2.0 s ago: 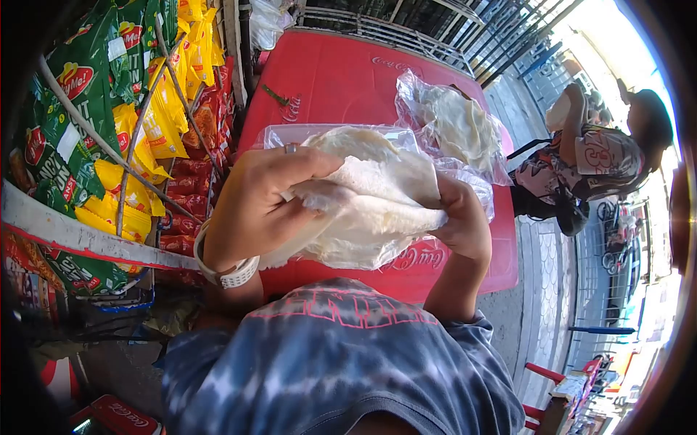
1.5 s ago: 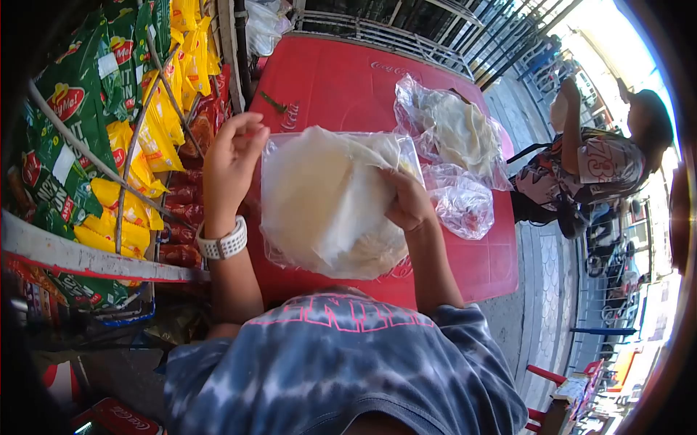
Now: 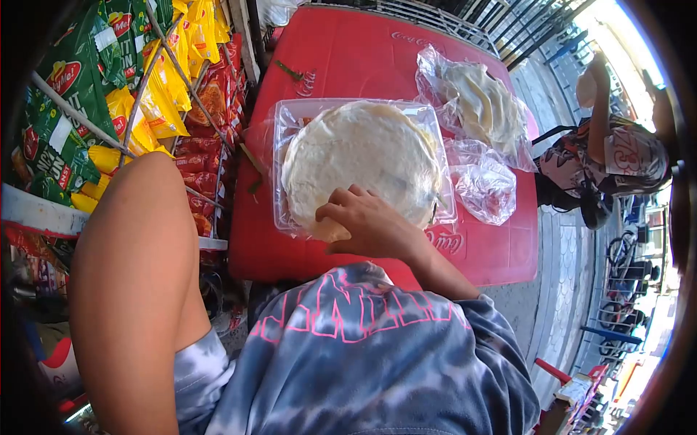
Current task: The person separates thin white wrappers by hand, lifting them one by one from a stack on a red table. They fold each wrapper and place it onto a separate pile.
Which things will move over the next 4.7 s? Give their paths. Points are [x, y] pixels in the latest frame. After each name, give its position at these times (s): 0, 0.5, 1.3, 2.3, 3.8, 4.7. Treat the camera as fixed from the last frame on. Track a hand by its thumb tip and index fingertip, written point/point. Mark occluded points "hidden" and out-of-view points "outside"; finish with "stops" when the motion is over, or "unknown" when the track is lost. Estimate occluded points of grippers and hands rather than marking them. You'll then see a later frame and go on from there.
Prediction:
stack of round white wrappers: [362, 169] [362, 169] [362, 169] [362, 169] [362, 180] [338, 178]
right hand: [332, 239]/[323, 214] [318, 223]/[323, 212] [300, 201]/[304, 185] [304, 183]/[307, 178] [391, 139]/[404, 140] [325, 127]/[327, 126]

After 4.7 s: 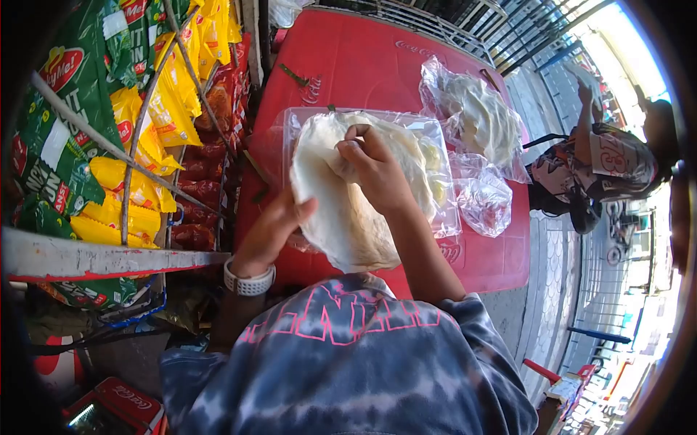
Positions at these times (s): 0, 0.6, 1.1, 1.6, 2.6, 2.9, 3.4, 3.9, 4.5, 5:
thin white wrapper: [376, 190] [376, 193] [381, 193] [391, 189] [396, 190] [440, 191] [505, 211] [504, 172] [480, 116] [484, 118]
stack of round white wrappers: [354, 192] [352, 188] [354, 197] [360, 195] [358, 201] [359, 201] [363, 192] [366, 195] [368, 188] [363, 198]
left hand: [317, 201]/[321, 175] [314, 191]/[309, 157] [324, 178]/[316, 142] [323, 183]/[315, 141] [312, 159]/[295, 128] [312, 160]/[295, 131] [306, 156]/[291, 131] [308, 156]/[294, 133] [309, 156]/[294, 132] [297, 184]/[281, 154]
right hand: [345, 141]/[346, 139] [350, 148]/[362, 146] [334, 148]/[334, 121] [338, 140]/[338, 127] [417, 165]/[420, 167] [484, 177]/[482, 174] [561, 200]/[560, 197] [555, 133]/[542, 119] [515, 120]/[514, 120] [339, 199]/[332, 182]

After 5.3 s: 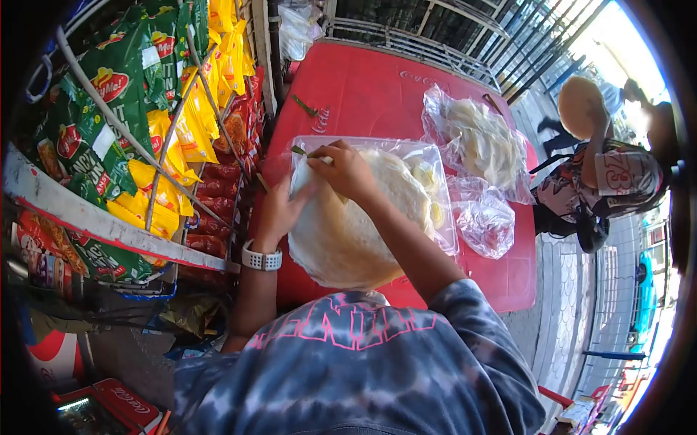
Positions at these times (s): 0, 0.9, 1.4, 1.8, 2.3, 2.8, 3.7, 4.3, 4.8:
thin white wrapper: [354, 221] [354, 221] [354, 221] [354, 221] [354, 221] [359, 210] [361, 213] [362, 212] [374, 213]
green leaf strip: [330, 179] [340, 176] [380, 170] [398, 78] [344, 94] stops
left hand: [314, 184]/[305, 168] [311, 178]/[303, 165] [324, 178]/[325, 172] [309, 184]/[307, 171] [294, 225]/[287, 223] [288, 220]/[288, 222] [305, 243]/[284, 219] [310, 227]/[286, 204] [310, 227]/[288, 192]
right hand: [315, 162]/[319, 153] [359, 158]/[354, 155] [401, 155]/[394, 153] [404, 93]/[403, 77] [317, 275]/[313, 253] [301, 256]/[307, 248] [311, 239]/[315, 230] [310, 239]/[322, 220] [380, 197]/[390, 193]

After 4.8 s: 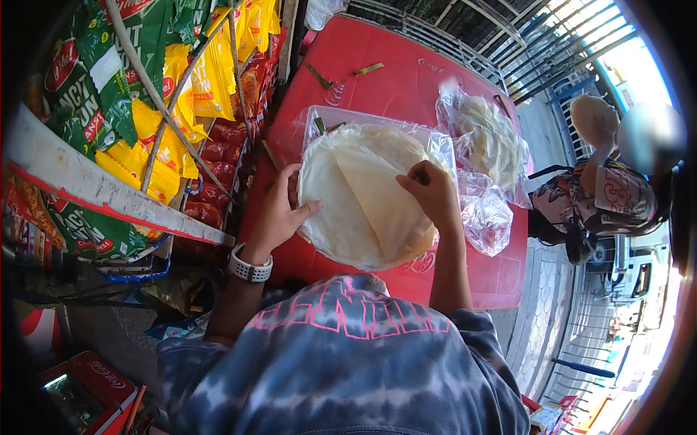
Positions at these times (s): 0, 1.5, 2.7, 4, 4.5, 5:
thin white wrapper: [381, 196] [387, 192] [383, 199] [407, 224] [401, 230] [424, 196]
left hand: [322, 202]/[300, 163] [318, 157]/[309, 138] [327, 146]/[330, 129] [399, 219]/[412, 193] [414, 227]/[441, 196] [386, 188]/[407, 191]
right hand: [398, 180]/[407, 177] [381, 169]/[393, 163] [352, 138]/[362, 125] [415, 268]/[417, 241] [451, 238]/[449, 218] [482, 163]/[469, 162]

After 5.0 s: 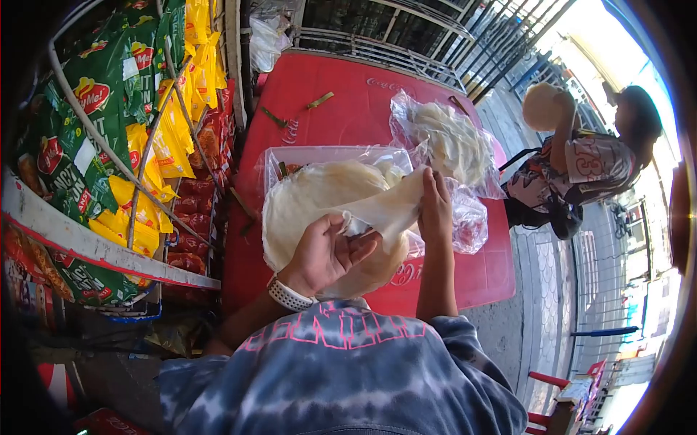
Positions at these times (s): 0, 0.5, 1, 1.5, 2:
thin white wrapper: [383, 212] [378, 241] [335, 226] [370, 147] [446, 135]
left hand: [339, 213]/[361, 212] [362, 226]/[366, 191] [326, 176]/[326, 169] [285, 170]/[288, 164] [283, 188]/[285, 178]
right hand: [429, 169]/[418, 171] [388, 209]/[392, 190] [400, 221]/[386, 215] [419, 114]/[397, 109] [477, 146]/[471, 144]

